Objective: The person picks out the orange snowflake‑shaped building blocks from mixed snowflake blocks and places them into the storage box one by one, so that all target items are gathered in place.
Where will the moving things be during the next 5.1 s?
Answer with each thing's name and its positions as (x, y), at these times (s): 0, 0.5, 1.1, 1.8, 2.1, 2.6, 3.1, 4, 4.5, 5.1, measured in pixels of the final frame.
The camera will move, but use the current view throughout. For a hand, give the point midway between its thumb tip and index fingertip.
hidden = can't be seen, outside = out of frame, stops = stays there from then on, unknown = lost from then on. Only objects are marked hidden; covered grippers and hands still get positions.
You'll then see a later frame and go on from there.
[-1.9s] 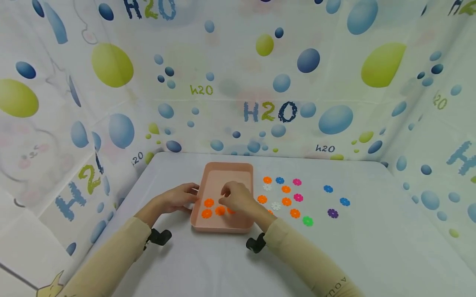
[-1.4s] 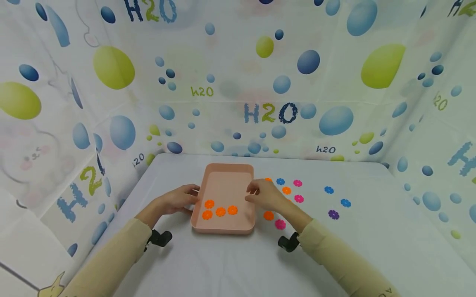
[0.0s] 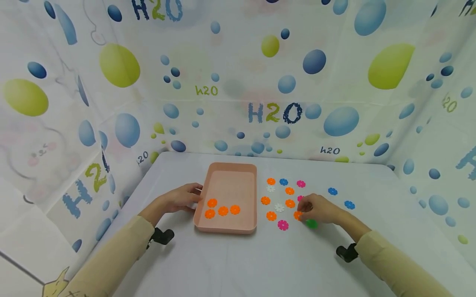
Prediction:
orange snowflake block: (298, 215) (299, 215) (293, 206) (247, 194) (235, 194) (226, 198) (224, 200) stops
right hand: (292, 216) (293, 215) (287, 203) (243, 193) (232, 193) (221, 196) (219, 197) (224, 193) (243, 190) (281, 187)

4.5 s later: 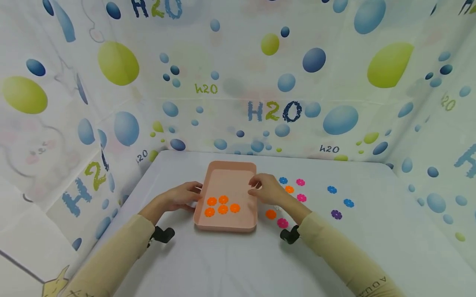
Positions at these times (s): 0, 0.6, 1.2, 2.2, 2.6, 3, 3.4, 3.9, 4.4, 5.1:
orange snowflake block: (289, 190) (289, 190) (289, 190) (291, 189) (283, 187) (267, 188) (250, 191) (234, 194) stops
right hand: (243, 189) (280, 185) (285, 187) (287, 187) (279, 185) (263, 187) (247, 189) (229, 192) (228, 194) (232, 196)

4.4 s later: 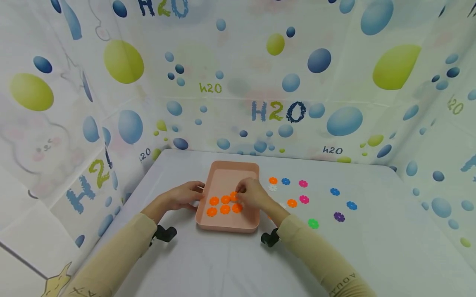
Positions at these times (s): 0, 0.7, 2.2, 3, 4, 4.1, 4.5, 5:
orange snowflake block: (292, 203) (292, 203) (292, 203) (292, 202) (294, 203) (293, 203) (280, 194) (253, 187)
right hand: (231, 194) (234, 196) (283, 193) (288, 202) (290, 201) (289, 200) (276, 193) (249, 186)

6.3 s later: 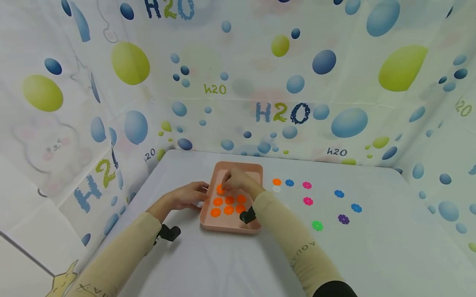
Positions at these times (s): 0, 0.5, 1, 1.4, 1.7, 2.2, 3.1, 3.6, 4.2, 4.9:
right hand: (218, 187) (217, 189) (216, 189) (220, 186) (229, 183) (254, 182) (274, 179) (272, 181) (275, 178) (277, 174)

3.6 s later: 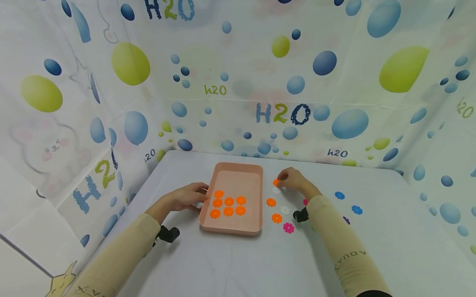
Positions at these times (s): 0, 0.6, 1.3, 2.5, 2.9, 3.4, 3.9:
orange snowflake block: (277, 182) (280, 181) (282, 176) (231, 186) (230, 190) stops
right hand: (272, 182) (276, 179) (277, 175) (228, 186) stops

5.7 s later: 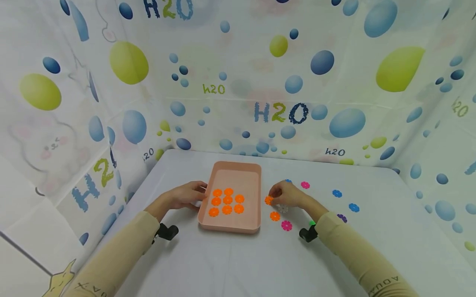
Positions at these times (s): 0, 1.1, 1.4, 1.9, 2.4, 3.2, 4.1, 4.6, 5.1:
orange snowflake block: (269, 200) (266, 190) (251, 188) (239, 188) stops
right hand: (263, 199) (261, 189) (247, 187) (235, 186) (235, 186) (237, 186) (262, 188) (271, 206) (269, 214)

